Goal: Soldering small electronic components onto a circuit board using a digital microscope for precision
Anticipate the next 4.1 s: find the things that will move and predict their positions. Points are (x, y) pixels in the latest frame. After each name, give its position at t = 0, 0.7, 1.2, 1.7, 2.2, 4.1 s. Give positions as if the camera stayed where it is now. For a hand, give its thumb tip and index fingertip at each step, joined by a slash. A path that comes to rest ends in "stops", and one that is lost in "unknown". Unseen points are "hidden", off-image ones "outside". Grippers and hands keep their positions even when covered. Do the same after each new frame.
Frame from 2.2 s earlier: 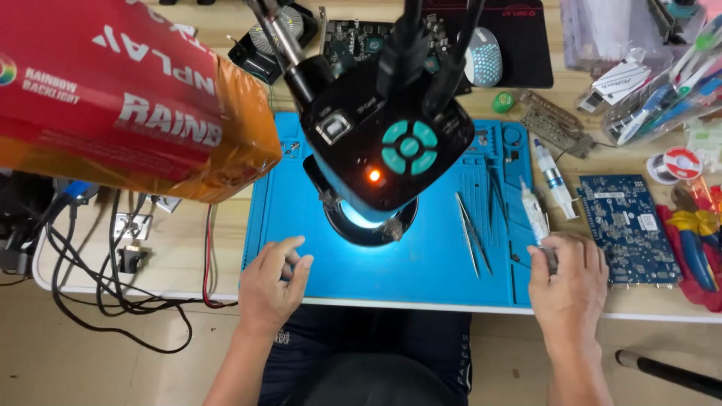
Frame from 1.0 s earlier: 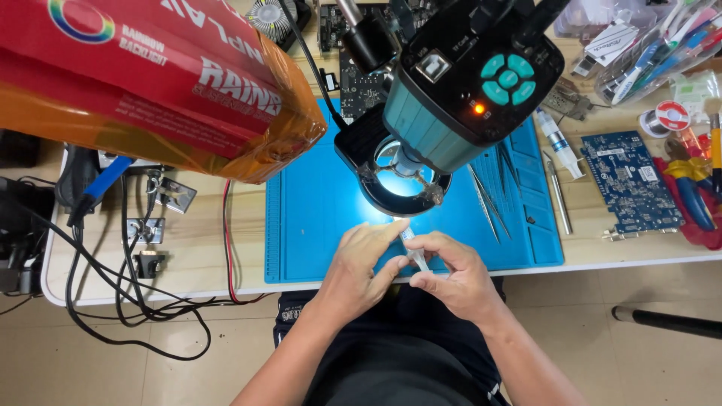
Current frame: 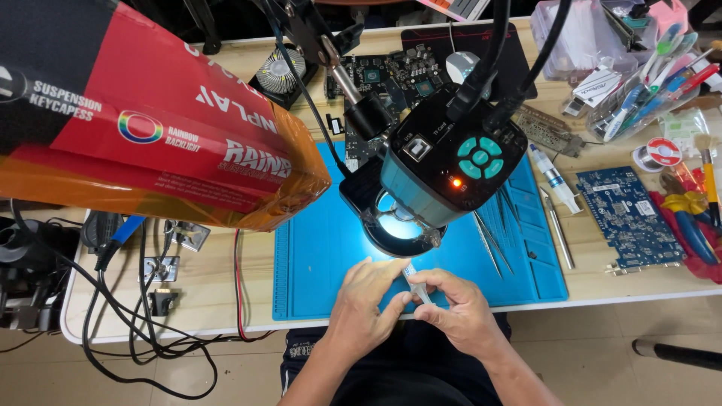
white flux syringe: (416, 283) (416, 283) (417, 284) (416, 284) (416, 284) (406, 271)
left hand: (409, 293)/(409, 262) (407, 292)/(408, 261) (409, 293)/(409, 261) (410, 293)/(409, 262) (409, 292)/(408, 260) (425, 292)/(413, 278)
right hand: (417, 313)/(408, 281) (416, 310)/(407, 280) (416, 311)/(407, 280) (416, 313)/(407, 280) (415, 313)/(406, 279) (419, 310)/(422, 309)

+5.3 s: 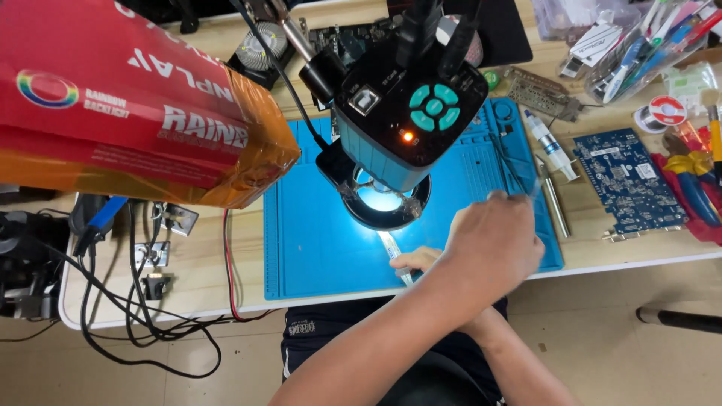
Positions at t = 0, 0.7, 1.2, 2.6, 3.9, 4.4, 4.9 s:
silver metal tweezers: hidden (320, 275) (325, 226) (327, 222) (332, 229) stops
left hand: (528, 237)/(517, 222) (328, 272)/(326, 267) (338, 224)/(336, 218) (339, 221)/(338, 212) (347, 227)/(346, 217) stops
right hand: (402, 314)/(388, 268) (394, 301)/(393, 268) stops

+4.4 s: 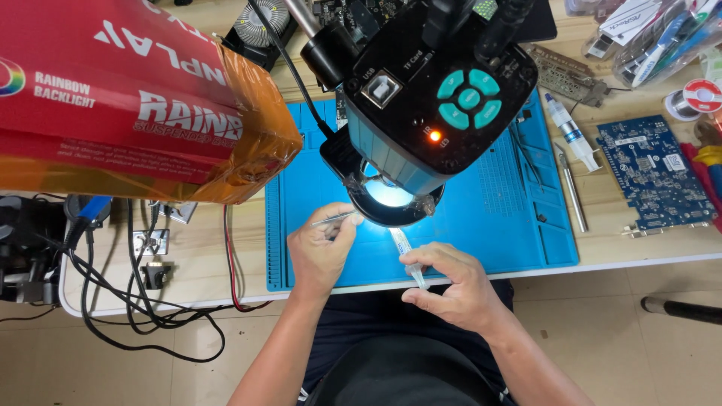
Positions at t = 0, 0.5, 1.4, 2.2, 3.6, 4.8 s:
silver metal tweezers: (337, 218) (338, 218) (333, 211) (329, 192) (330, 193) (334, 198)
left hand: (353, 217)/(353, 207) (351, 218)/(351, 206) (347, 214)/(349, 201) (345, 203)/(345, 193) (349, 203)/(349, 196) (343, 206)/(352, 196)

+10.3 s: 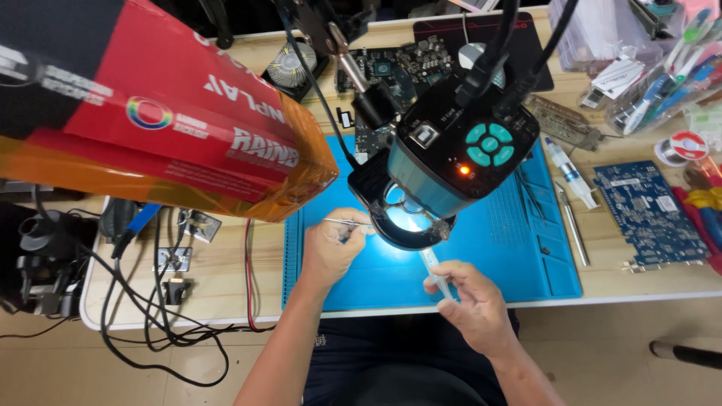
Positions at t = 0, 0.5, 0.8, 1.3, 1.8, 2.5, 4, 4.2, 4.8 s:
white flux syringe: (435, 272) (534, 227) (581, 218) (582, 209) (566, 198) stops
silver craft knife: (572, 224) (572, 224) (572, 224) (572, 224) hidden hidden (586, 224) (591, 225) (581, 256)
right hand: (442, 302)/(432, 272) (519, 263)/(527, 262) (570, 248)/(573, 247) (570, 237)/(576, 232) (554, 221)/(562, 208) (573, 241)/(578, 235) (584, 246)/(587, 233) (593, 257)/(591, 249) (614, 287)/(616, 275)

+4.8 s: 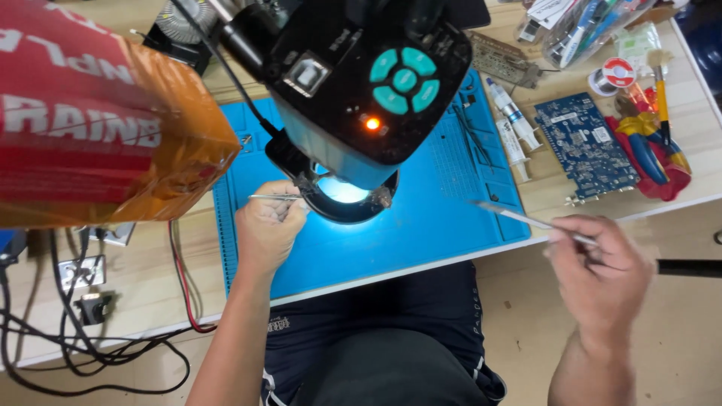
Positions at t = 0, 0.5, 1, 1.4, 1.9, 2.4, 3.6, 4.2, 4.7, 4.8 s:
silver craft knife: (532, 221) (429, 235) (393, 217) (393, 222) (389, 225) (406, 226) (515, 181) (465, 180) (447, 184) (447, 184)
left hand: (302, 202)/(300, 194) (302, 202)/(304, 194) (301, 204)/(304, 195) (302, 208)/(306, 197) (300, 209)/(307, 197) (295, 204)/(299, 194) (359, 318)/(362, 305) (79, 394)/(70, 380) (23, 333)/(23, 326) (136, 308)/(134, 297)
right hand: (561, 231)/(562, 219) (412, 216)/(405, 219) (387, 204)/(392, 233) (387, 207)/(396, 238) (385, 209)/(395, 240) (399, 207)/(389, 213) (504, 185)/(520, 146) (501, 182)/(511, 158) (403, 315)/(400, 292) (399, 309)/(396, 294)

